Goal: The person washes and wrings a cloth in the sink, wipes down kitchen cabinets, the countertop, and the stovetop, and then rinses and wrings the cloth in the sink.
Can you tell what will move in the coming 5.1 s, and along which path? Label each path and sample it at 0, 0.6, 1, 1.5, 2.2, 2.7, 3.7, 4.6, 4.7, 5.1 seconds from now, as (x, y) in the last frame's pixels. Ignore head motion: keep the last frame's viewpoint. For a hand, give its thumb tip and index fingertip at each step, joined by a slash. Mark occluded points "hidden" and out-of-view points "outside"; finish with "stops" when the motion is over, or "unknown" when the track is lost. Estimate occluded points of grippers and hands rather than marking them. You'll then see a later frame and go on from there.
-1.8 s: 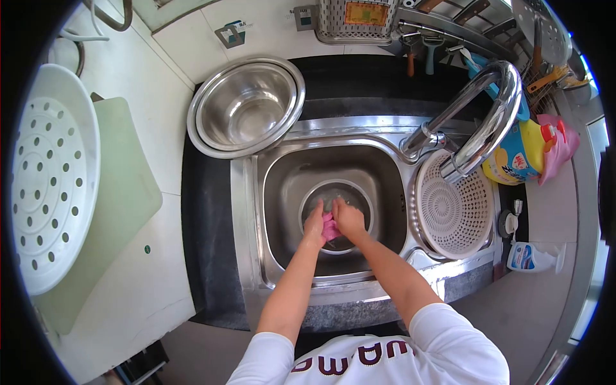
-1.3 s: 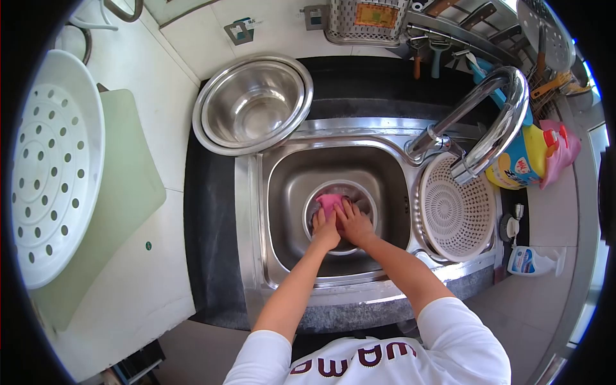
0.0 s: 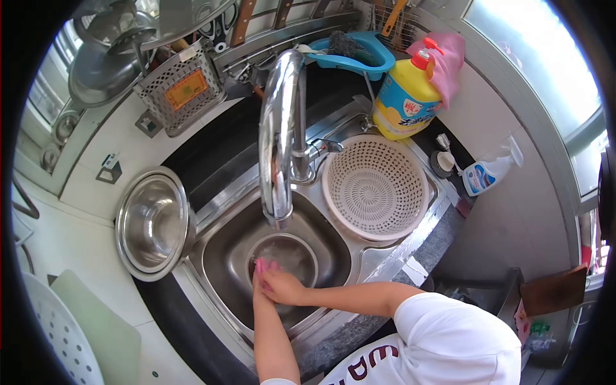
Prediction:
pink cleaning cloth: (265, 265) (272, 262) (264, 272) (264, 272) (289, 285) (282, 267) (270, 281) (279, 285) (271, 277) (269, 269)
left hand: (251, 262)/(264, 257) (261, 266)/(270, 266) (259, 269)/(267, 269) (263, 270)/(266, 268) (279, 284)/(274, 282) (244, 294)/(237, 288) (262, 265)/(267, 261) (261, 263)/(268, 264) (257, 267)/(264, 265) (256, 263)/(267, 261)
right hand: (265, 290)/(263, 278) (279, 267)/(279, 256) (261, 294)/(263, 286) (280, 282)/(279, 274) (287, 271)/(282, 273) (316, 226)/(311, 221) (265, 285)/(261, 278) (262, 272)/(264, 270) (267, 261)/(268, 258) (277, 279)/(273, 269)

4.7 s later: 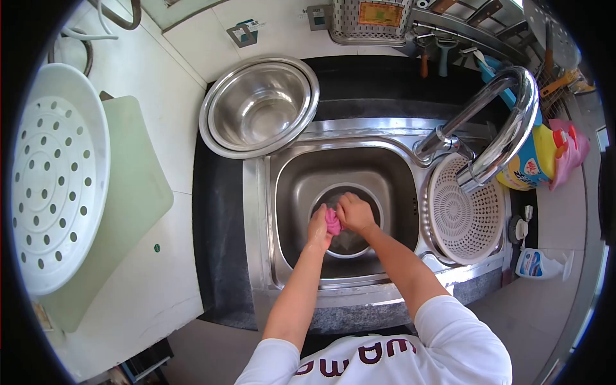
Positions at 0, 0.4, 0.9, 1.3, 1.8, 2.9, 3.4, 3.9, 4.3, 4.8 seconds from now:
pink cleaning cloth: (332, 222) (334, 214) (337, 221) (337, 222) (340, 220) (351, 233) (358, 222) (360, 239) (367, 231) (366, 228)
left hand: (326, 206)/(332, 208) (327, 202)/(335, 206) (328, 210)/(335, 209) (333, 204)/(342, 207) (331, 207)/(332, 205) (336, 191)/(349, 195) (365, 221)/(369, 222) (378, 245)/(368, 242) (389, 259)/(376, 226) (375, 249)/(373, 238)
right hand: (339, 207)/(342, 204) (336, 228)/(336, 217) (347, 208)/(348, 200) (338, 233)/(336, 224) (350, 211)/(352, 204) (356, 228)/(347, 211) (375, 190)/(372, 185) (364, 250)/(352, 226) (368, 232)/(366, 212) (392, 251)/(387, 225)

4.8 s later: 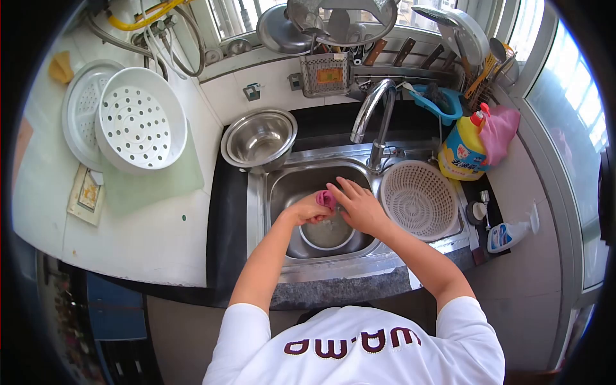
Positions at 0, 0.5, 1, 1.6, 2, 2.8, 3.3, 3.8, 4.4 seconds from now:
pink cleaning cloth: (325, 199) hidden hidden (321, 200) (319, 207) (327, 212) (329, 197) (309, 206) (332, 202)
left hand: (334, 214)/(331, 206) (336, 211)/(330, 212) (326, 204)/(325, 200) (315, 201)/(313, 194) (329, 216)/(315, 198) (302, 183)/(318, 195) (306, 193)/(305, 195) (340, 216)/(332, 200) (356, 216)/(347, 208)
right hand: (341, 207)/(332, 185) (334, 198)/(331, 191) (327, 215)/(327, 209) (329, 230)/(325, 225) (326, 208)/(320, 201) (335, 195)/(329, 202) (342, 180)/(344, 184) (374, 174)/(370, 162) (402, 162)/(393, 148)

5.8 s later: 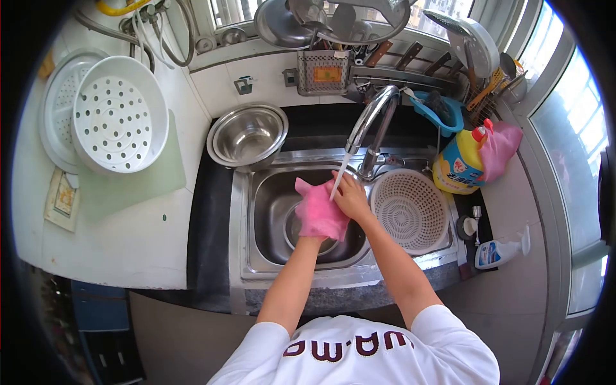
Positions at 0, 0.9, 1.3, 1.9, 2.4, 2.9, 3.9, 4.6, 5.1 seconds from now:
pink cleaning cloth: (321, 210) (324, 226) (324, 223) (318, 211) (320, 212) (311, 213) (307, 213) (318, 223) (323, 213)
left hand: (340, 195)/(343, 187) (315, 200)/(324, 202) (313, 194)/(324, 199) (293, 196)/(296, 196) (305, 219)/(303, 206) (301, 191)/(305, 193) (310, 207)/(317, 208) (316, 205)/(334, 215) (329, 203)/(331, 208)
right hand: (327, 190)/(332, 175) (318, 199)/(323, 201) (321, 198)/(324, 202) (336, 194)/(336, 200) (338, 206)/(337, 196) (331, 209)/(325, 202) (304, 212)/(309, 212) (326, 193)/(324, 188) (343, 227)/(339, 221)

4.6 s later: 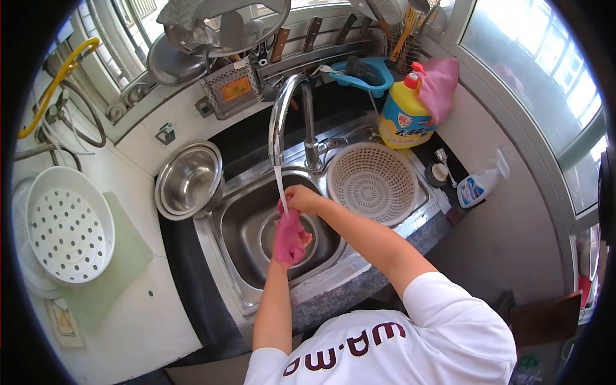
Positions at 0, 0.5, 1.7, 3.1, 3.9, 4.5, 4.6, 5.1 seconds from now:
pink cleaning cloth: (288, 236) (288, 224) hidden (272, 262) (267, 282) (260, 287) (260, 286) (248, 283)
left hand: (277, 220)/(299, 221) (290, 212)/(294, 216) (282, 230)/(278, 223) (275, 257)/(259, 247) (228, 288)/(235, 285) (252, 289)/(243, 272) (242, 294)/(230, 278) (228, 280)/(222, 261)
right hand: (281, 204)/(279, 200) (311, 231)/(305, 226) (284, 231)/(284, 222) (288, 241)/(282, 232) (260, 261)/(262, 270) (263, 279)/(265, 274) (265, 247)/(269, 248) (258, 341)/(242, 334)

